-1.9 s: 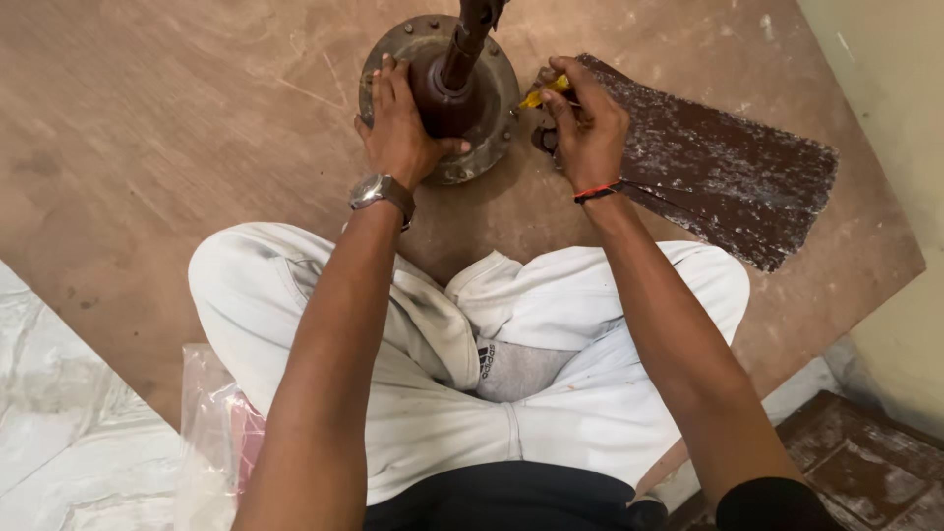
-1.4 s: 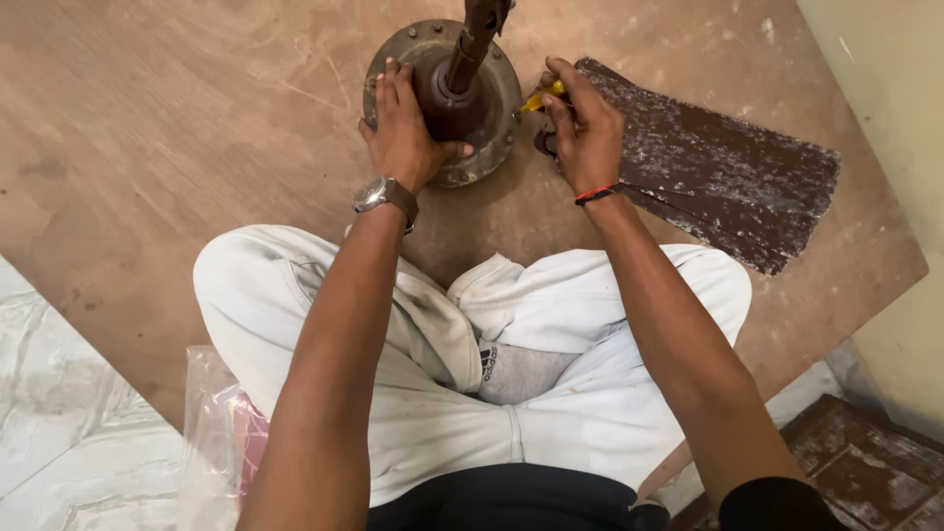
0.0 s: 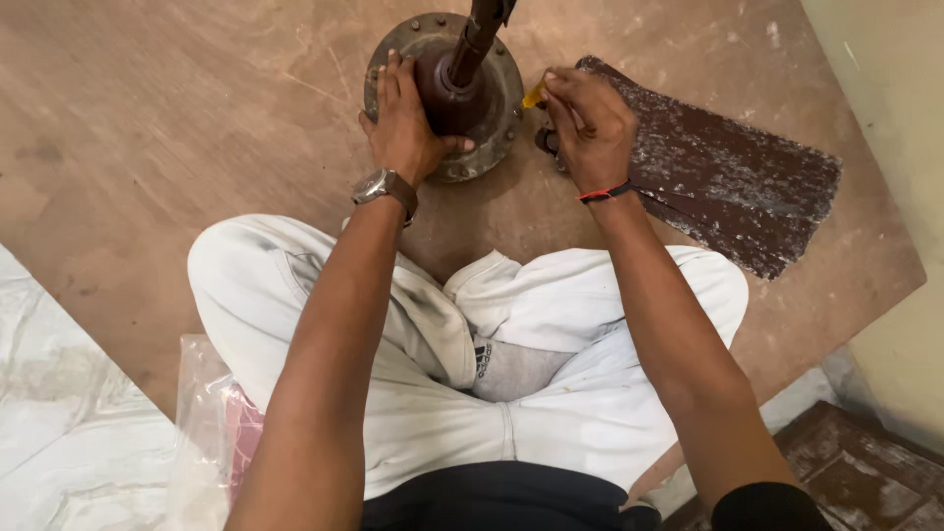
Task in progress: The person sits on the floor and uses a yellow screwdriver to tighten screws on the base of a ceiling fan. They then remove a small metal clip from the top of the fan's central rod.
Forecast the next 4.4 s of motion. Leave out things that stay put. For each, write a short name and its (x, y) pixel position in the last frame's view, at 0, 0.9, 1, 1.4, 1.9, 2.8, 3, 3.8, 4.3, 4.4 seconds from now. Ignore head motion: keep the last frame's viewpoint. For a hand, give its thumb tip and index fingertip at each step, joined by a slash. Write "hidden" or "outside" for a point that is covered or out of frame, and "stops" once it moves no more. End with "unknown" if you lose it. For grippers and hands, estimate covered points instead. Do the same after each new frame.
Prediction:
right hand: (549, 90)/(552, 76) (543, 92)/(554, 89) (546, 96)/(553, 90) (543, 89)/(555, 83) (548, 89)/(550, 76) (551, 83)/(560, 76) (551, 84)/(556, 71) (548, 80)/(554, 57) (522, 73)/(565, 97) (521, 69)/(563, 100)

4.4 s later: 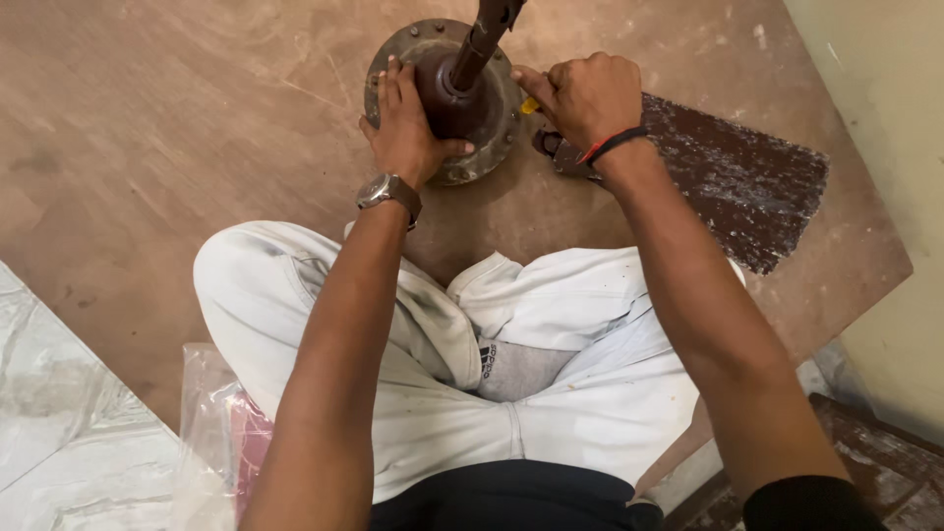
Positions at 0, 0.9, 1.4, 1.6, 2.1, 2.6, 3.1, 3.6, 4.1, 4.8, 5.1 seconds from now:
ceiling fan motor with rod: (451, 93) (451, 95) (451, 93) (451, 92) (454, 92) (455, 94) (456, 95) (463, 106) (465, 109) (445, 85) (449, 89)
left hand: (467, 154)/(406, 63) (468, 154)/(407, 64) (467, 153)/(407, 62) (469, 152)/(406, 61) (467, 153)/(404, 58) (457, 176)/(404, 63) (458, 177)/(403, 64) (434, 140)/(409, 69) (419, 123)/(413, 72) (461, 169)/(393, 62) (450, 172)/(400, 57)
right hand: (518, 72)/(560, 102) (541, 117)/(540, 90) (532, 94)/(548, 79) (537, 100)/(548, 75) (536, 102)/(539, 79) (536, 94)/(551, 76) (532, 107)/(541, 92) (533, 114)/(549, 91) (535, 129)/(555, 131) (552, 114)/(553, 87) (535, 113)/(536, 98)

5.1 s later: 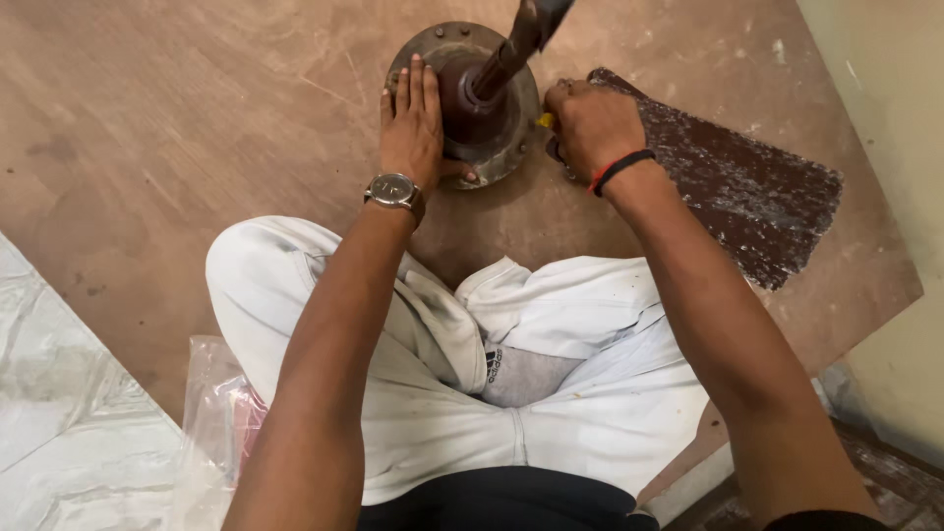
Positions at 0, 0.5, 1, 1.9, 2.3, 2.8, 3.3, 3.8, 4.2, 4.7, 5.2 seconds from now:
right hand: (556, 125)/(559, 111) (560, 114)/(571, 91) (556, 118)/(572, 92) (544, 121)/(561, 102) (545, 116)/(568, 101) (552, 125)/(562, 100) (557, 128)/(568, 97) (543, 113)/(566, 100) (546, 115)/(563, 106) (551, 131)/(565, 112) (546, 131)/(565, 123)

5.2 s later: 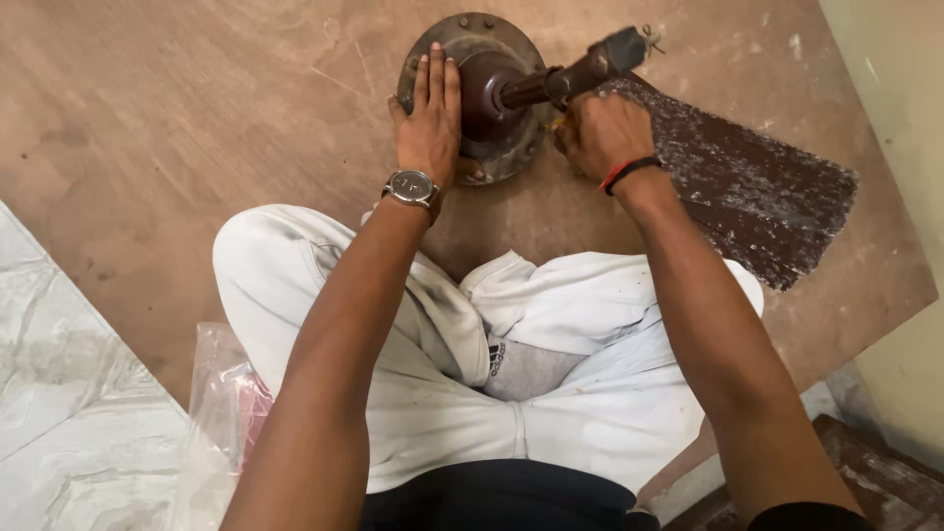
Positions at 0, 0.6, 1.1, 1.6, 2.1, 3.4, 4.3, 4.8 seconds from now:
yellow screwdriver: (558, 125) (562, 198) (562, 217) (546, 220) (537, 216) (524, 194) stops
left hand: (475, 168)/(448, 54) (484, 163)/(437, 46) (498, 96)/(500, 23) (512, 60)/(501, 14) outside outside outside outside
right hand: (560, 128)/(579, 120) (555, 196)/(562, 190) (554, 210)/(557, 203) (536, 216)/(543, 205) (533, 216)/(537, 203) (559, 123)/(559, 119) outside outside

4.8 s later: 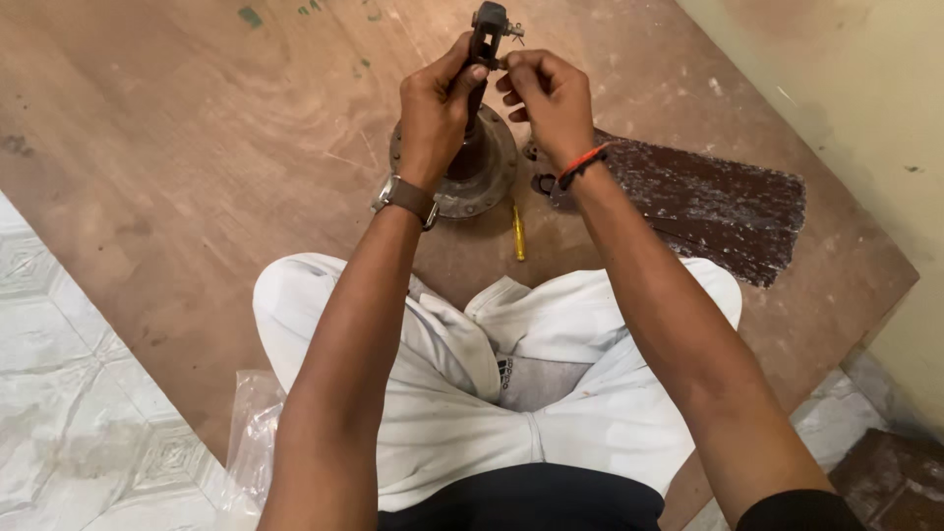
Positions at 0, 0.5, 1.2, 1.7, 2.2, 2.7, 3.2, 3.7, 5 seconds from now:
right hand: (514, 64)/(505, 62) (506, 70)/(504, 62) (516, 70)/(506, 55) (517, 86)/(502, 56) (517, 102)/(502, 67) (514, 91)/(512, 48) (514, 93)/(506, 54) (513, 93)/(508, 50) (506, 91)/(502, 45)

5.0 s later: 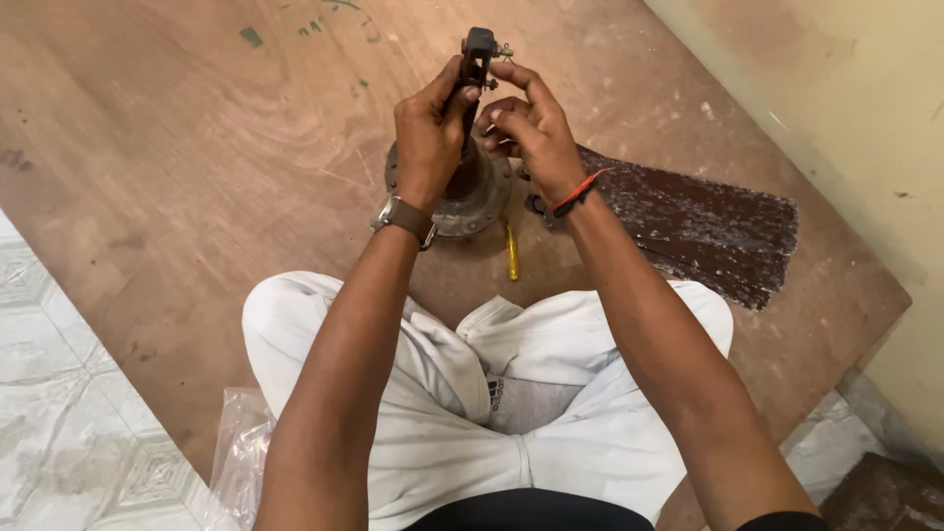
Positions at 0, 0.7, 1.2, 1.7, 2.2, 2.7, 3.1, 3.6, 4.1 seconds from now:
right hand: (501, 113)/(497, 69) (500, 117)/(499, 70) (502, 114)/(500, 70) (500, 84)/(490, 82) (502, 85)/(495, 80) (504, 88)/(500, 76) (505, 89)/(496, 86) (509, 88)/(506, 76) (536, 233)/(533, 228)

